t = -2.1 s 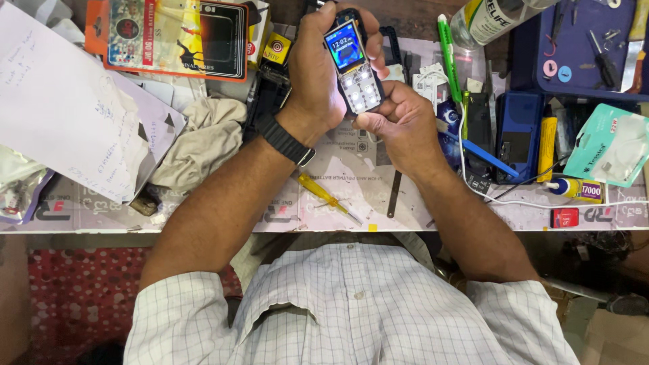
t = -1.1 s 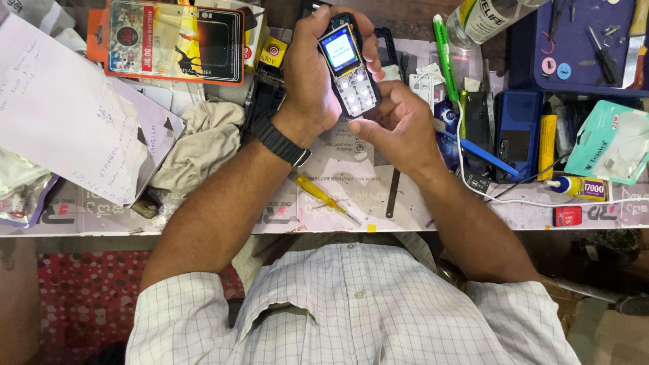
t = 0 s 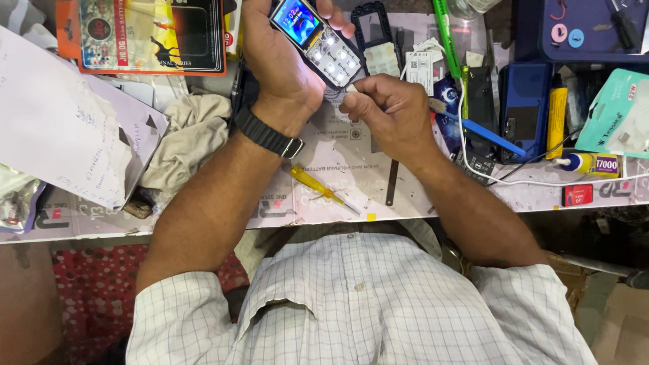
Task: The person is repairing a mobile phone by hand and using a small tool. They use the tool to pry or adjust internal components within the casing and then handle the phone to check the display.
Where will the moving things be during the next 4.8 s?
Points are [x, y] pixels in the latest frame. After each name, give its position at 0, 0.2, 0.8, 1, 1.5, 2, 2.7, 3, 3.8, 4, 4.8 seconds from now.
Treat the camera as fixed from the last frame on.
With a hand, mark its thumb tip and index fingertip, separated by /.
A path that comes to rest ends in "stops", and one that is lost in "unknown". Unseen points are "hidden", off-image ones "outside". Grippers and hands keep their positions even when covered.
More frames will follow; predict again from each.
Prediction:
black keypad phone without front cover: [315, 42] [316, 39] [327, 42] [329, 40] [326, 38] [324, 34] [325, 34] [326, 36] [327, 36] [326, 35] [321, 40]
white charging cable with plug: [351, 89] [350, 88] [361, 107] [357, 104] [355, 97] [354, 91] hidden hidden hidden hidden [361, 113]
left hand: outside/[303, 3] outside/[306, 3] outside outside outside outside outside outside outside outside outside
right hand: [347, 97]/[348, 98] [349, 94]/[349, 98] [358, 86]/[366, 65] [359, 85]/[367, 64] [354, 97]/[360, 77] [338, 99]/[359, 90] [348, 93]/[347, 85] [348, 94]/[349, 86] [349, 94]/[349, 85] [349, 93]/[347, 82] [349, 96]/[345, 70]

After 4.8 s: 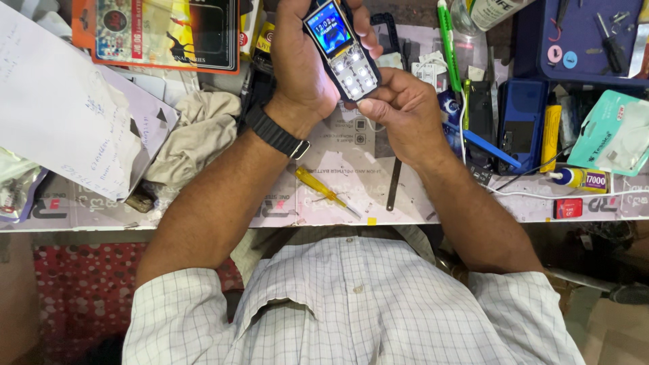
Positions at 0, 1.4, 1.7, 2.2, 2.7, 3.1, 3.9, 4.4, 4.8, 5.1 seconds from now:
black keypad phone without front cover: [341, 51] [342, 47] [337, 44] [336, 47] [333, 45] [333, 47] [331, 44] [319, 43] stops
white charging cable with plug: [371, 123] hidden [362, 98] [360, 100] [359, 96] [373, 123] [359, 98] stops
left hand: outside/[347, 7] outside/[351, 1] outside outside/[339, 1] outside/[328, 3] outside/[333, 1] outside outside/[310, 4] stops
right hand: [361, 106]/[358, 81] [362, 107]/[362, 83] [356, 102]/[367, 92] [358, 101]/[367, 100] [360, 102]/[353, 90] [357, 103]/[353, 84] [355, 104]/[361, 90] stops

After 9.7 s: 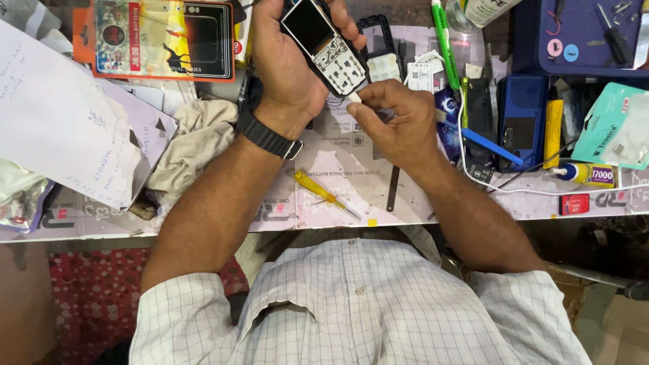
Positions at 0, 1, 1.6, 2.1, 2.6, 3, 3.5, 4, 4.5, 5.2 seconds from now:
black keypad phone without front cover: [323, 45] [326, 51] [326, 50] [330, 46] [331, 46] [331, 47] [331, 47] [330, 48] [332, 48] [125, 132]
white charging cable with plug: [354, 97] [355, 98] [354, 98] hidden hidden hidden hidden hidden hidden [224, 148]
left hand: outside/[325, 6] outside/[326, 15] outside/[326, 14] outside/[332, 2] outside/[333, 3] outside/[333, 3] outside/[334, 4] outside/[333, 5] outside/[335, 4] [63, 117]/[99, 110]
right hand: [352, 106]/[360, 97] [351, 101]/[363, 99] [351, 105]/[355, 94] [353, 105]/[356, 96] [354, 103]/[357, 95] [353, 103]/[357, 95] [353, 103]/[357, 95] [352, 103]/[358, 96] [355, 102]/[357, 92] [219, 158]/[225, 140]

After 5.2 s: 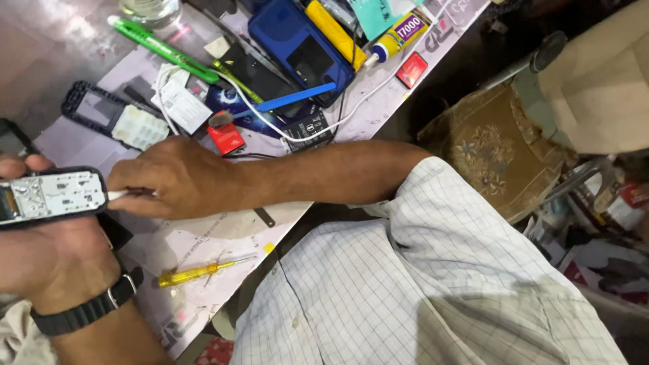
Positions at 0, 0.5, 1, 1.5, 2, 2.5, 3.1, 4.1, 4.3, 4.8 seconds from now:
black keypad phone without front cover: [36, 197] [14, 191] [194, 72] [199, 75] [196, 75] [198, 77] [203, 78] [207, 82] [204, 78] [204, 72]
white charging cable with plug: [118, 194] [105, 188] [247, 113] [259, 113] [253, 110] [255, 111] [256, 114] [263, 119] [258, 118] [256, 115]
left hand: outside outside [110, 29]/[178, 39] [121, 39]/[184, 43] [118, 40]/[176, 46] [121, 43]/[178, 51] [134, 40]/[187, 51] [138, 38]/[185, 48] [132, 34]/[181, 41] [131, 30]/[187, 27]
right hand: [115, 205]/[116, 186] [106, 201]/[105, 180] [243, 116]/[250, 113] [257, 119]/[261, 113] [256, 116]/[256, 121] [256, 117]/[258, 122] [257, 119]/[261, 126] [259, 129]/[270, 114] [256, 128]/[265, 119] [256, 120]/[265, 120]

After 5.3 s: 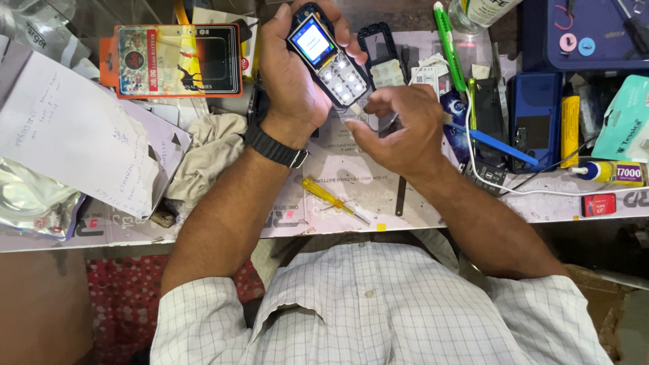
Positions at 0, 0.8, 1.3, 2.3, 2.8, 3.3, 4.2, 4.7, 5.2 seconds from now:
left hand: [282, 9]/[329, 15] [291, 8]/[339, 19] [298, 13]/[350, 27] [297, 12]/[347, 25] [270, 6]/[310, 16] [273, 6]/[317, 14] [272, 4]/[321, 11] [280, 3]/[334, 16] [291, 5]/[341, 22]
right hand: [353, 121]/[372, 103] [390, 85]/[388, 83] [391, 83]/[387, 81] [387, 85]/[385, 86] [347, 110]/[363, 96] [346, 112]/[362, 103] [347, 111]/[364, 89] [355, 110]/[363, 77] [352, 116]/[355, 89]

